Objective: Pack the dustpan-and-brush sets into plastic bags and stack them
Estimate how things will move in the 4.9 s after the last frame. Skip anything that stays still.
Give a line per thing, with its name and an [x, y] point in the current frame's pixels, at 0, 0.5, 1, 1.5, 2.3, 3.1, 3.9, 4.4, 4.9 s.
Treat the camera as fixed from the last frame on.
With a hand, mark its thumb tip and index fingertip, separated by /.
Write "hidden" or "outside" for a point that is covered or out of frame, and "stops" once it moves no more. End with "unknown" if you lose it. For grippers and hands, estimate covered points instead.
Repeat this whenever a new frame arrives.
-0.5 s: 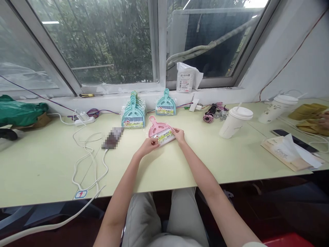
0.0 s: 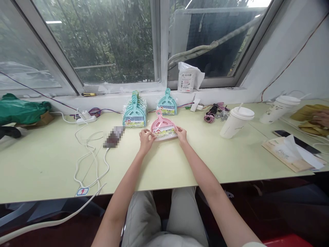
pink bagged dustpan-and-brush set: [163, 128] [157, 125] [165, 118] [166, 105] [165, 104] [166, 105] [166, 105] stops
left hand: [156, 137]/[154, 138] [148, 134]/[141, 127] [156, 126]/[154, 120] [158, 112]/[156, 106] unknown
right hand: [173, 128]/[174, 127] [170, 127]/[170, 125] [174, 124]/[175, 121] [174, 111]/[177, 105] [172, 109]/[177, 105] [168, 113]/[178, 107] unknown

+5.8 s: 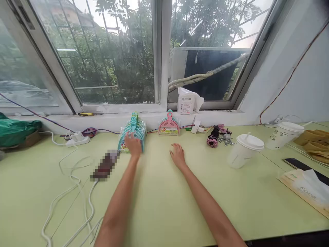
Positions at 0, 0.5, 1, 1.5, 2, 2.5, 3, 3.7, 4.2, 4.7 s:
teal dustpan: [131, 137] [132, 141] [145, 154] [158, 160] [156, 153] [154, 151] [152, 150] [162, 154] [172, 148] [160, 157]
teal brush with blue bristles: [132, 132] [132, 139] [146, 152] [158, 158] [156, 151] [153, 151] [151, 149] [162, 154] [172, 147] [161, 156]
colorful paper label card: [126, 148] [132, 150] [143, 161] [161, 172] [165, 166] [171, 162] [227, 164] stops
clear plastic bag: [131, 139] [132, 144] [144, 157] [160, 167] [160, 160] [158, 161] [158, 157] [164, 163] [100, 148] [89, 161]
left hand: [137, 140]/[134, 134] [126, 147]/[119, 145] [140, 147]/[134, 147] [153, 157]/[152, 156] [150, 156]/[147, 149] [147, 156]/[144, 149] [146, 155]/[144, 150] [148, 154]/[150, 153] [106, 154]/[110, 149] [153, 154]/[154, 153]
right hand: [172, 152]/[171, 146] [168, 165]/[165, 161] [165, 163]/[162, 159] [168, 162]/[165, 161] [171, 155]/[169, 160] [170, 159]/[174, 157] [186, 150]/[183, 153] [171, 157]/[173, 155] [181, 153]/[181, 151] [175, 156]/[176, 151]

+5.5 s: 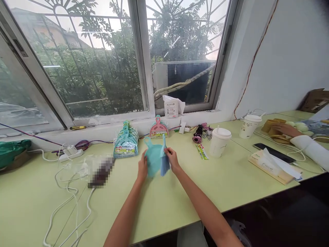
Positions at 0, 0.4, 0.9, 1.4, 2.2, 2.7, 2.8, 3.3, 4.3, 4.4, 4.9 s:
teal dustpan: [154, 159] [147, 167] [150, 169] [166, 162] [165, 163] [165, 163] [165, 163] [165, 163] [151, 159] stops
teal brush with blue bristles: [164, 158] [179, 163] [180, 163] [164, 162] [163, 162] [163, 162] [162, 163] [163, 162] [150, 157] stops
colorful paper label card: [202, 152] [202, 152] [202, 152] [202, 152] [202, 152] [202, 152] [202, 152] [202, 152] [200, 153] [185, 149] [175, 153]
left hand: [146, 156]/[146, 150] [136, 160]/[137, 160] [140, 163]/[139, 167] [154, 166]/[157, 163] [152, 167]/[157, 164] [151, 168]/[157, 164] [151, 168]/[157, 164] [151, 168]/[157, 165] [146, 159]/[143, 156] stops
right hand: [164, 149]/[164, 152] [174, 155]/[176, 155] [176, 154]/[177, 154] [161, 162]/[159, 160] [159, 163]/[157, 162] [159, 164]/[157, 162] [159, 164]/[157, 162] [160, 165]/[158, 162] [188, 152]/[190, 149] [182, 154]/[181, 152] [173, 157]/[171, 155]

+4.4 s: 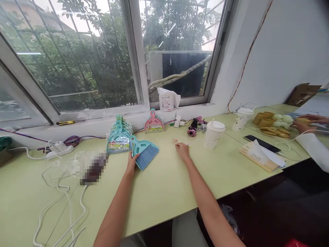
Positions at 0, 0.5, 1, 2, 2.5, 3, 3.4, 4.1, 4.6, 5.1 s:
teal dustpan: [144, 153] [145, 153] [147, 153] [150, 153] [154, 149] stops
teal brush with blue bristles: [143, 151] [144, 151] [145, 151] [148, 151] [152, 147] stops
colorful paper label card: [180, 143] [171, 147] [148, 154] [152, 157] [156, 152] stops
clear plastic bag: [79, 165] [79, 165] [79, 165] [79, 165] [79, 165] [75, 170] [78, 168] [117, 147] [124, 167] [122, 164]
left hand: [139, 153]/[136, 150] [140, 153]/[137, 150] [140, 151]/[142, 151] [147, 157]/[145, 152] [80, 158]/[63, 161] [68, 168]/[67, 169] [85, 169]/[68, 169] [100, 147]/[104, 140] [126, 161]/[126, 156] [126, 165]/[130, 157]
right hand: [178, 148]/[176, 146] [168, 151]/[166, 149] [146, 160]/[143, 153] [153, 154]/[154, 152] [157, 151]/[160, 150] [156, 152]/[159, 150] [156, 152]/[158, 151] [156, 151]/[158, 150] [156, 151]/[159, 149] [158, 150]/[160, 149]

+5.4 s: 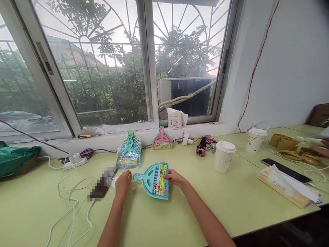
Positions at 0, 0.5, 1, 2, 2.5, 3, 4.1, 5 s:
teal dustpan: [155, 180] [151, 182] [153, 178] [162, 163] [162, 163] [161, 163] [155, 169] [151, 174]
teal brush with blue bristles: [152, 179] [148, 181] [151, 174] [161, 159] [160, 160] [160, 160] [154, 166] [150, 171]
colorful paper label card: [160, 180] [155, 182] [155, 180] [164, 168] [164, 168] [162, 169] [159, 177] [154, 182]
clear plastic bag: [129, 178] [133, 165] [144, 175] [162, 168] [162, 168] [161, 167] [155, 174] [152, 180]
left hand: [130, 174]/[131, 176] [139, 171]/[140, 171] [150, 174]/[152, 171] [160, 176]/[161, 173] [158, 174]/[157, 169] [158, 175]/[155, 168] [130, 167]/[145, 161] unknown
right hand: [162, 177]/[161, 174] [157, 179]/[156, 176] [156, 176]/[157, 174] [166, 166]/[168, 165] [166, 167]/[168, 165] [165, 167]/[167, 165] [162, 170]/[162, 170] [157, 174]/[157, 173]

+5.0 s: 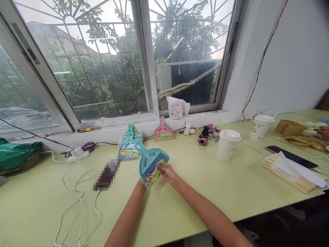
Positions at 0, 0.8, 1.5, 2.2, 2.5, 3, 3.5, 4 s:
teal dustpan: [153, 165] [159, 157] stops
teal brush with blue bristles: [151, 162] [157, 155] stops
colorful paper label card: [156, 173] [161, 167] [162, 167] [160, 165] stops
clear plastic bag: [154, 171] [159, 165] stops
right hand: [158, 165]/[158, 164] [163, 160]/[164, 160] stops

